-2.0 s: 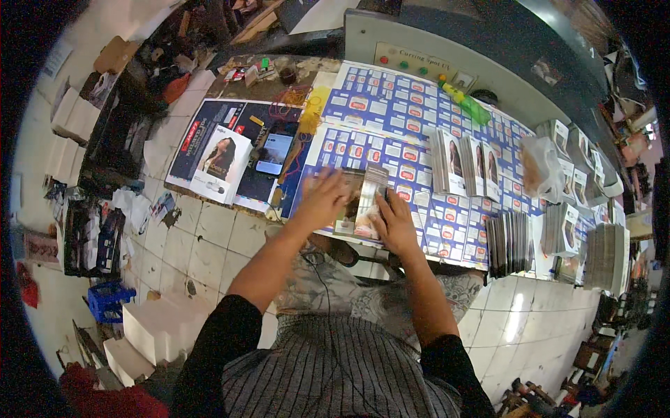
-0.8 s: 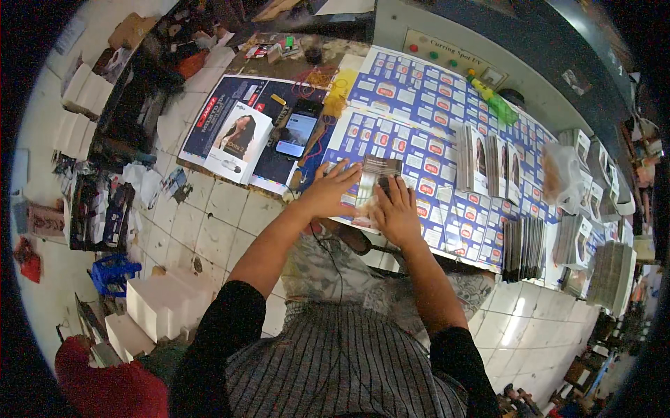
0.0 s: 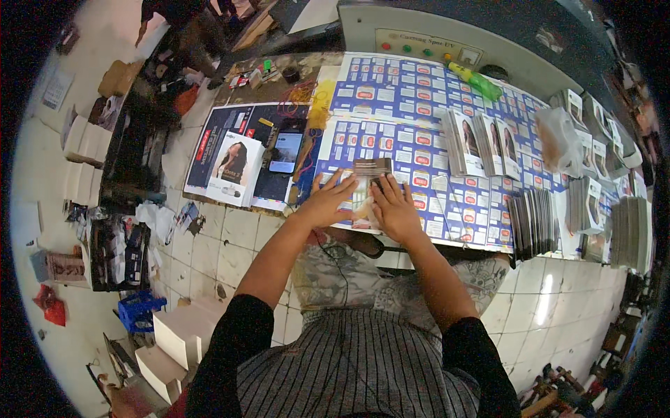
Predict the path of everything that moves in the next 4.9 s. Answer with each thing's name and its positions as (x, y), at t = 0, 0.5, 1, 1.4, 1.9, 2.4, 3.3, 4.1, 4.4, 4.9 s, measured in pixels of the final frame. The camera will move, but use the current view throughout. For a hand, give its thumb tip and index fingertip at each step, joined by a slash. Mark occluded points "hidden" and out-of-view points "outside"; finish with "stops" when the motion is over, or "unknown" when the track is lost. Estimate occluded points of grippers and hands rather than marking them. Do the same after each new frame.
folded glossy brochure: (368, 194) (371, 194) (373, 194) (372, 194) (370, 189) (461, 142) (471, 144) stops
folded glossy brochure: hidden hidden hidden hidden hidden hidden (400, 188) (378, 199) (370, 201) (365, 209)
left hand: (354, 214)/(357, 179) (353, 218)/(363, 184) (352, 217)/(364, 186) (351, 218)/(363, 185) (351, 217)/(356, 183) (354, 217)/(353, 182) (398, 205)/(401, 199) (373, 207)/(380, 202) (365, 205)/(374, 201) (341, 197)/(363, 189)
right hand: (376, 204)/(377, 182) (420, 215)/(433, 191) (413, 162)/(414, 143) (418, 222)/(408, 210) (375, 198)/(384, 188) (461, 157)/(476, 142) (403, 227)/(411, 200) (384, 218)/(403, 188) (384, 214)/(392, 194) (387, 207)/(387, 202)

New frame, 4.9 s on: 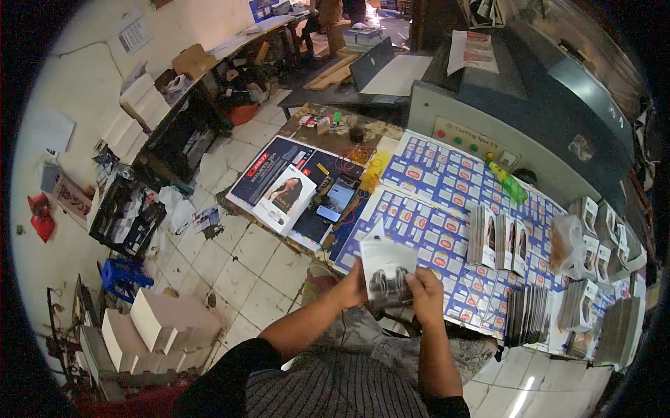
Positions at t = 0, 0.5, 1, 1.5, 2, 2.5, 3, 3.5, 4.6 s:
folded glossy brochure: (388, 272) (409, 264) (414, 264) (400, 259) stops
left hand: (372, 256)/(391, 254) (384, 254)/(380, 236) (399, 278)/(407, 256) (383, 259)/(388, 240) (375, 254)/(382, 234) (372, 274)/(385, 239) (371, 274)/(387, 241) (373, 277)/(392, 248) (366, 274)/(387, 246)
right hand: (407, 274)/(408, 270) (433, 268)/(438, 266) (431, 273)/(425, 268) (404, 269)/(411, 250) (384, 269)/(394, 247) (385, 269)/(394, 248) (393, 263)/(399, 245) (456, 301)/(474, 287) (434, 291)/(435, 273)

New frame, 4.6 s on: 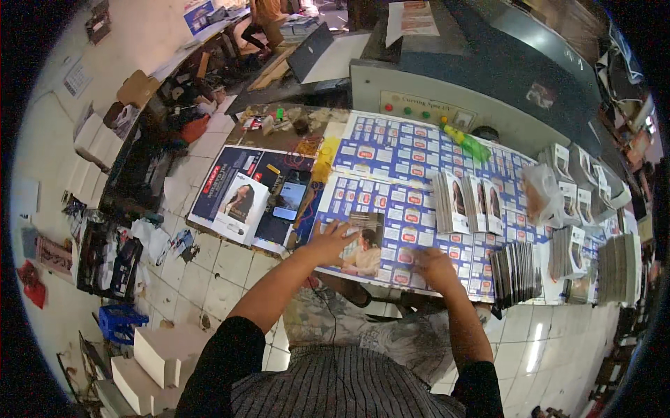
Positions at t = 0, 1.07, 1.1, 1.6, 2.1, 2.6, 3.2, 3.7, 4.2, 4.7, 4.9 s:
folded glossy brochure: (363, 245) (458, 201) stops
folded glossy brochure: hidden hidden hidden (500, 260) (375, 252) (364, 253) (378, 247) (365, 244) stops
left hand: (341, 264)/(356, 231) (337, 269)/(341, 229) (343, 268)/(347, 229) (377, 278)/(379, 241) (363, 261)/(372, 256) (339, 250)/(347, 239) (374, 257)/(377, 235) (351, 247)/(355, 226) (340, 243)/(345, 227) (343, 264)/(347, 227) unknown
right hand: (413, 267)/(411, 249) (501, 229)/(519, 229) (520, 244)/(535, 247) (502, 277)/(503, 265) (378, 269)/(399, 241) (381, 252)/(381, 244) (411, 238)/(406, 235) (376, 252)/(380, 235) (363, 259)/(364, 235) stops

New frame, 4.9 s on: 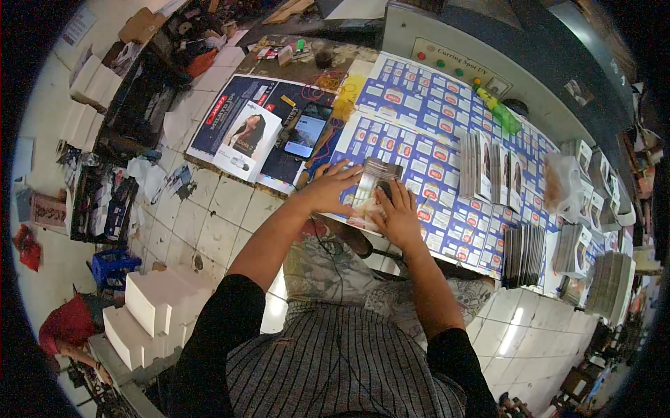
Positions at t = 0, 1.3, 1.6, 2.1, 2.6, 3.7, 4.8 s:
folded glossy brochure: (376, 194) (371, 195) (373, 196) (374, 198) (372, 198) (366, 194) (482, 171)
right hand: (373, 211)/(379, 185) (425, 220)/(437, 203) (384, 219)/(388, 196) (404, 179)/(408, 158) (403, 195)/(401, 173) (388, 190)/(407, 182) (522, 249)/(533, 252)

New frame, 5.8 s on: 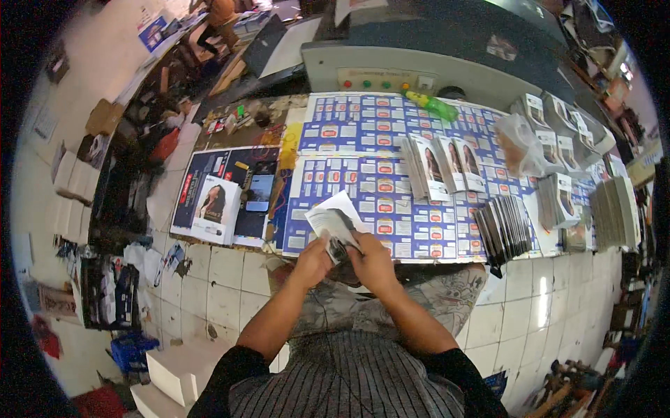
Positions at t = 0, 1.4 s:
left hand: (322, 229)/(338, 224) (340, 233)/(343, 214)
right hand: (350, 247)/(354, 228) (356, 233)/(356, 212)

